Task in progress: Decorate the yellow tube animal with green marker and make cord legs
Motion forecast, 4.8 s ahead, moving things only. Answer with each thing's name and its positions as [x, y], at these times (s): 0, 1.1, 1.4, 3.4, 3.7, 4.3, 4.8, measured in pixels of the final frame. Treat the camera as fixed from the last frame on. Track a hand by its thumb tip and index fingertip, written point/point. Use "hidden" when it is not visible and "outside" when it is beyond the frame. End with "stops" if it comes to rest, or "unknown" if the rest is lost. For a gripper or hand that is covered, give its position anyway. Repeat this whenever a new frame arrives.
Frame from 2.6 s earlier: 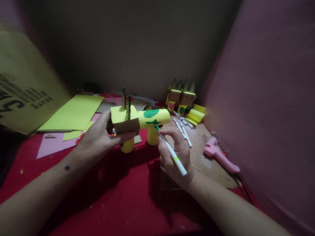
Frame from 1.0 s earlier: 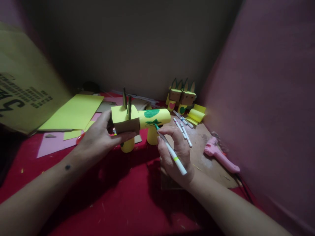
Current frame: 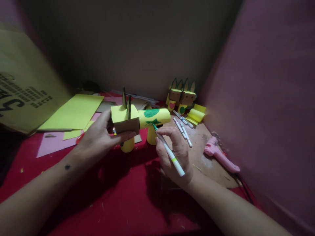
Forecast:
yellow tube animal with cardboard head: [141, 120] [136, 131] [140, 138] hidden [148, 140] stops
green marker with white barrel: [169, 151] [228, 156] [198, 155] [177, 155] [175, 155] [177, 154] [174, 156]
left hand: [138, 132]/[129, 115] [129, 134]/[135, 127] [133, 140]/[136, 131] unknown
right hand: [159, 140]/[157, 135] [191, 137]/[183, 132] [174, 142]/[171, 128] [166, 146]/[162, 143] [164, 145]/[161, 143] [166, 145]/[161, 142] [162, 147]/[157, 145]

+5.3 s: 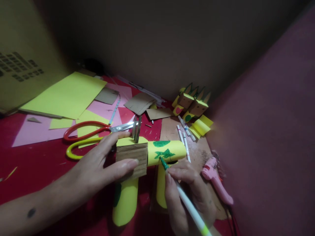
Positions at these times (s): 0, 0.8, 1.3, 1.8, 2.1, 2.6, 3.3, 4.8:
green marker with white barrel: [186, 200] [189, 200] [186, 201] [188, 201] [183, 202] [180, 203] [186, 201] [181, 204]
right hand: [172, 175]/[169, 179] [174, 175]/[173, 179] [173, 175]/[170, 179] [174, 176]/[172, 179] [170, 177]/[167, 181] [164, 180]/[161, 180] [172, 175]/[169, 180] [165, 179]/[162, 179]

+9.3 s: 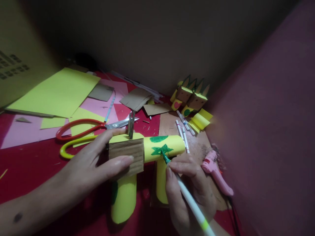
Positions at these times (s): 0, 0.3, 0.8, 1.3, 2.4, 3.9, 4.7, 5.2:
green marker with white barrel: [188, 195] [193, 195] [188, 198] [188, 198] [190, 200] [193, 201] [193, 200] [204, 200]
left hand: [129, 155]/[124, 130] [134, 151]/[125, 131] [135, 152]/[126, 131] [135, 152]/[126, 131] [132, 153]/[126, 131] [125, 156]/[125, 133] [132, 151]/[126, 134] [132, 152]/[127, 134]
right hand: [172, 170]/[170, 173] [174, 168]/[172, 171] [170, 171]/[168, 173] [172, 171]/[170, 174] [173, 173]/[170, 176] [174, 170]/[172, 174] [174, 170]/[172, 174] [182, 169]/[182, 178]

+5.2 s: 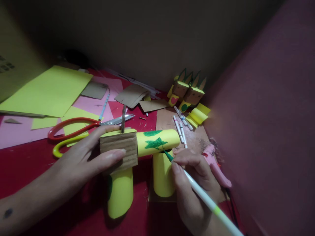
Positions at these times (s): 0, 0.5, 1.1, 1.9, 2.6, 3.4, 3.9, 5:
green marker with white barrel: [200, 191] [196, 191] [192, 191] [193, 191] [192, 191] [193, 190] stops
left hand: [126, 148]/[122, 131] [126, 147]/[121, 130] [126, 148]/[122, 130] [124, 151]/[122, 130] [120, 153]/[121, 130] unknown
right hand: [178, 163]/[177, 171] [175, 163]/[173, 168] [171, 162]/[168, 167] [173, 162]/[171, 167] [171, 162]/[169, 166] [170, 162]/[169, 165] [171, 160]/[171, 163] [173, 162]/[171, 166]

